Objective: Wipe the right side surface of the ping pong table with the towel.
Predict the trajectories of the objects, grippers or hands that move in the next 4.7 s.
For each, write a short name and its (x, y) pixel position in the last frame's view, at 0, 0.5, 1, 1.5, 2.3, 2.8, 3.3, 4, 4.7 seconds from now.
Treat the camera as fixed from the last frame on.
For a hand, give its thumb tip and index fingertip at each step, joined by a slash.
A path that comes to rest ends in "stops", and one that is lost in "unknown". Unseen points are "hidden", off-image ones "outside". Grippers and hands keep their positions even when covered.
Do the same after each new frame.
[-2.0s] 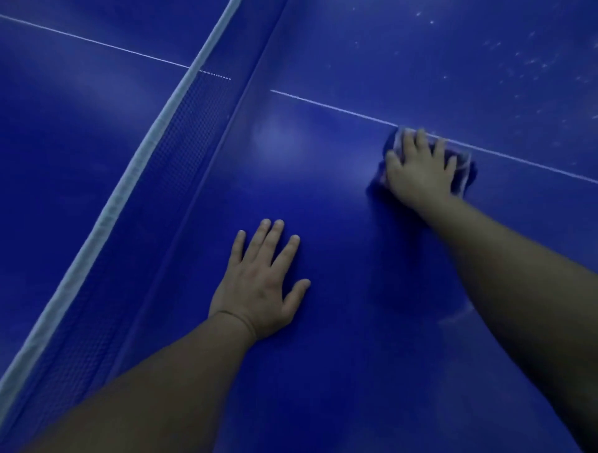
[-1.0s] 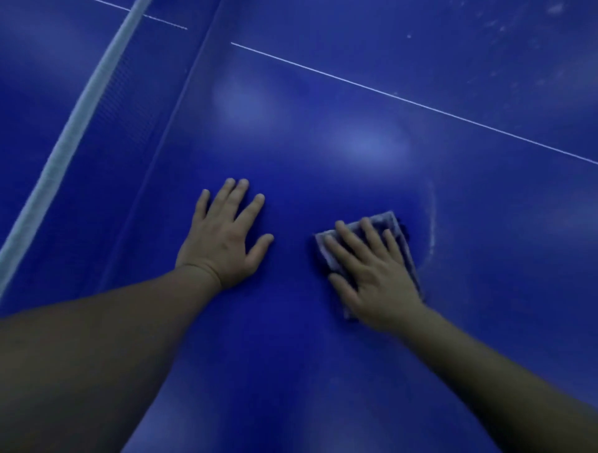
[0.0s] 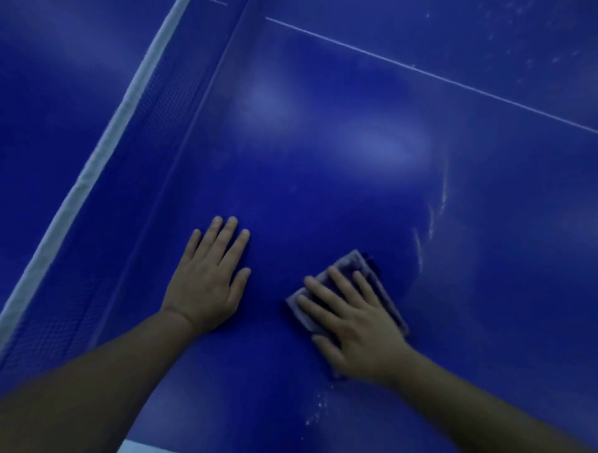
folded purple towel: (348, 310) (274, 161) (282, 142) (338, 230) (185, 336) (224, 359) (305, 373) (308, 439) (435, 327)
left hand: (245, 267)/(241, 232) (241, 270)/(238, 235) (223, 265)/(217, 230) (196, 289)/(190, 253) (118, 359)/(125, 309) (142, 384)/(150, 333) (188, 389)/(196, 337) (238, 371)/(245, 322) (301, 312)/(302, 276)
right hand: (315, 334)/(301, 293) (237, 163)/(235, 131) (246, 142)/(246, 111) (302, 228)/(301, 193) (132, 343)/(140, 293) (181, 357)/(193, 306) (261, 353)/(282, 312) (269, 435)/(276, 386) (397, 318)/(398, 284)

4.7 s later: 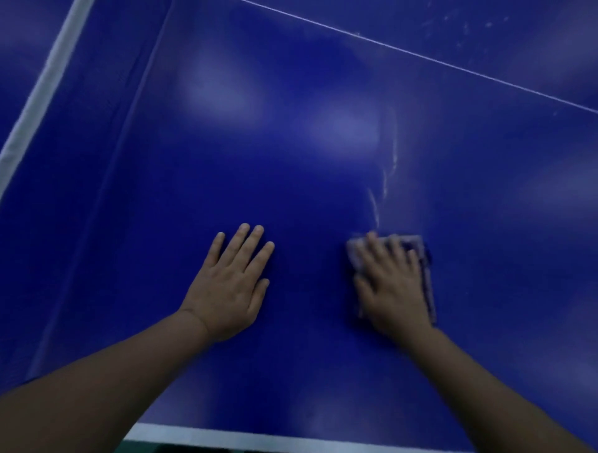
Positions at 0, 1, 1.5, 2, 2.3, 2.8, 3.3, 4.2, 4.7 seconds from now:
folded purple towel: (392, 278) (390, 232) (386, 220) (380, 174) (393, 89) (404, 75) (425, 79) (435, 140) (437, 146)
left hand: (264, 278)/(264, 244) (286, 192)/(279, 165) (274, 172)/(268, 146) (295, 145)/(288, 120) (304, 128)/(297, 103) (310, 121)/(302, 97) (310, 122)/(302, 100) (340, 141)/(332, 118) (351, 149)/(342, 125)
right hand: (357, 275)/(358, 244) (363, 228)/(355, 206) (361, 208)/(360, 192) (354, 172)/(347, 154) (371, 66)/(375, 55) (387, 49)/(392, 41) (408, 56)/(414, 48) (412, 131)/(409, 115) (410, 142)/(407, 123)

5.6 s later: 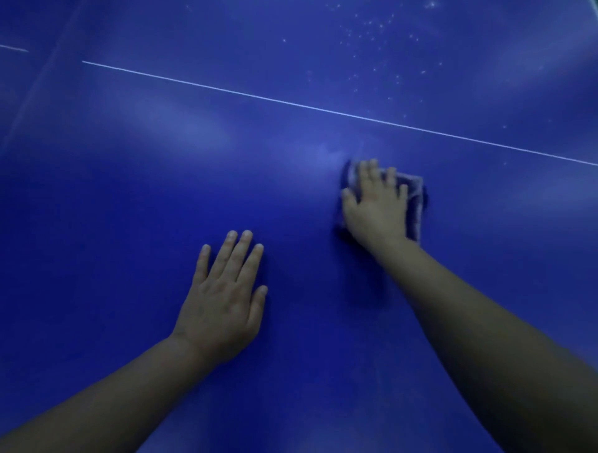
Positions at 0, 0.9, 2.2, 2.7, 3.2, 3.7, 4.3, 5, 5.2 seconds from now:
folded purple towel: (384, 205) (429, 369) outside outside outside (469, 384) (454, 304) (393, 293) (449, 276)
left hand: (262, 286)/(255, 248) (259, 366)/(255, 319) outside outside outside (317, 420)/(309, 364) (333, 313)/(327, 271) (325, 258)/(315, 225) (333, 244)/(322, 212)
right hand: (346, 188)/(363, 163) (378, 370)/(381, 323) outside outside/(444, 452) (451, 432)/(459, 389) (426, 357)/(436, 323) (414, 276)/(427, 251) (354, 299)/(348, 265) (405, 275)/(405, 242)

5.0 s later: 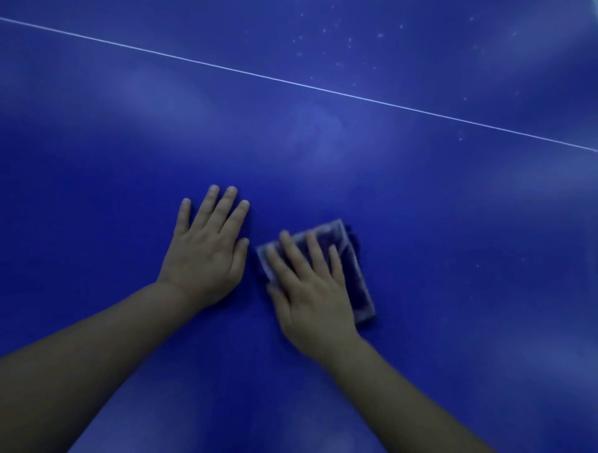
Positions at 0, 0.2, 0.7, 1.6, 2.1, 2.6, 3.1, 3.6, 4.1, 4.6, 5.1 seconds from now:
folded purple towel: (316, 276) (380, 259) (386, 206) (343, 155) (428, 148) (464, 151) (467, 227) (451, 325) (428, 405) (409, 445) outside
left hand: (244, 239)/(239, 204) (254, 224)/(248, 190) (258, 208)/(254, 175) (263, 180)/(259, 152) (300, 198)/(300, 174) (331, 215)/(329, 187) (334, 234)/(323, 202) (334, 281)/(320, 242) (333, 345)/(317, 299) (330, 407)/(315, 351) outside/(295, 415)
right hand: (272, 283)/(271, 247) (335, 258)/(340, 223) (346, 204)/(346, 178) (308, 139)/(313, 114) (400, 128)/(413, 108) (436, 133)/(453, 115) (428, 222)/(427, 191) (413, 342)/(402, 302) (390, 433)/(376, 386) outside/(352, 422) outside

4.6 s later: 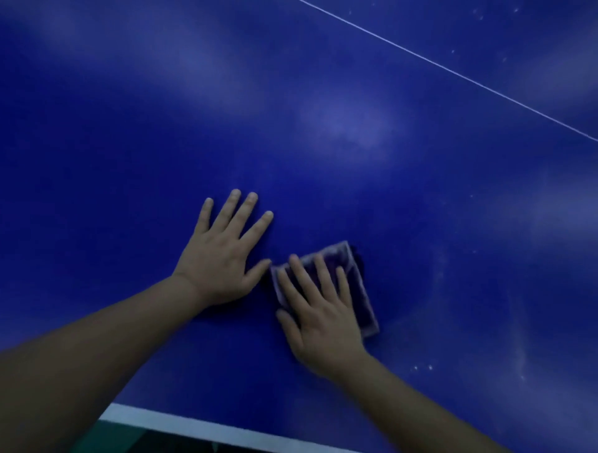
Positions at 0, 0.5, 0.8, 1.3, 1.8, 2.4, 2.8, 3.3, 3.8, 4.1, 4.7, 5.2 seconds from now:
folded purple towel: (325, 296) (297, 363) (350, 349) (409, 367) (440, 406) (461, 302) (464, 331) (423, 301) (430, 208) (475, 205) (498, 162) (497, 151)
left hand: (264, 254)/(264, 212) (228, 296)/(233, 253) (232, 327)/(238, 280) (252, 352)/(250, 297) (289, 338)/(284, 294) (339, 313)/(330, 272) (341, 287)/(333, 248) (347, 239)/(338, 204) (365, 219)/(359, 187) (376, 192)/(368, 165) (388, 150)/(379, 126) (409, 134)/(397, 110)
right hand: (282, 311)/(281, 270) (251, 369)/(254, 323) (308, 340)/(314, 299) (370, 343)/(386, 308) (395, 386)/(409, 343) (451, 270)/(455, 256) (429, 313)/(431, 286) (393, 297)/(390, 268) (406, 197)/(401, 179) (450, 184)/(449, 169) (484, 132)/(484, 127) (479, 130)/(475, 121)

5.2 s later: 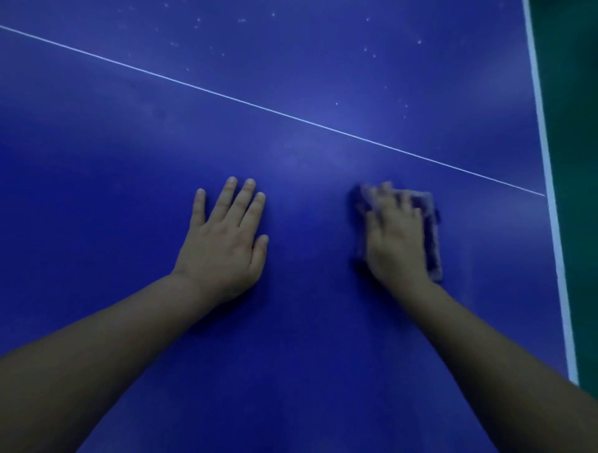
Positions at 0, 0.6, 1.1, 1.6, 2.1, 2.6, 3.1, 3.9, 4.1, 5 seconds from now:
folded purple towel: (399, 234) (454, 219) (475, 266) (438, 329) (422, 408) outside outside outside outside outside
left hand: (263, 235)/(255, 195) (303, 264)/(296, 223) (322, 290)/(313, 248) (309, 325)/(301, 279) (301, 398)/(290, 344) outside/(299, 413) outside outside outside outside
right hand: (370, 210)/(371, 191) (427, 192)/(431, 174) (439, 247)/(450, 225) (396, 341)/(383, 303) (381, 418)/(368, 372) outside outside outside outside outside/(501, 439)

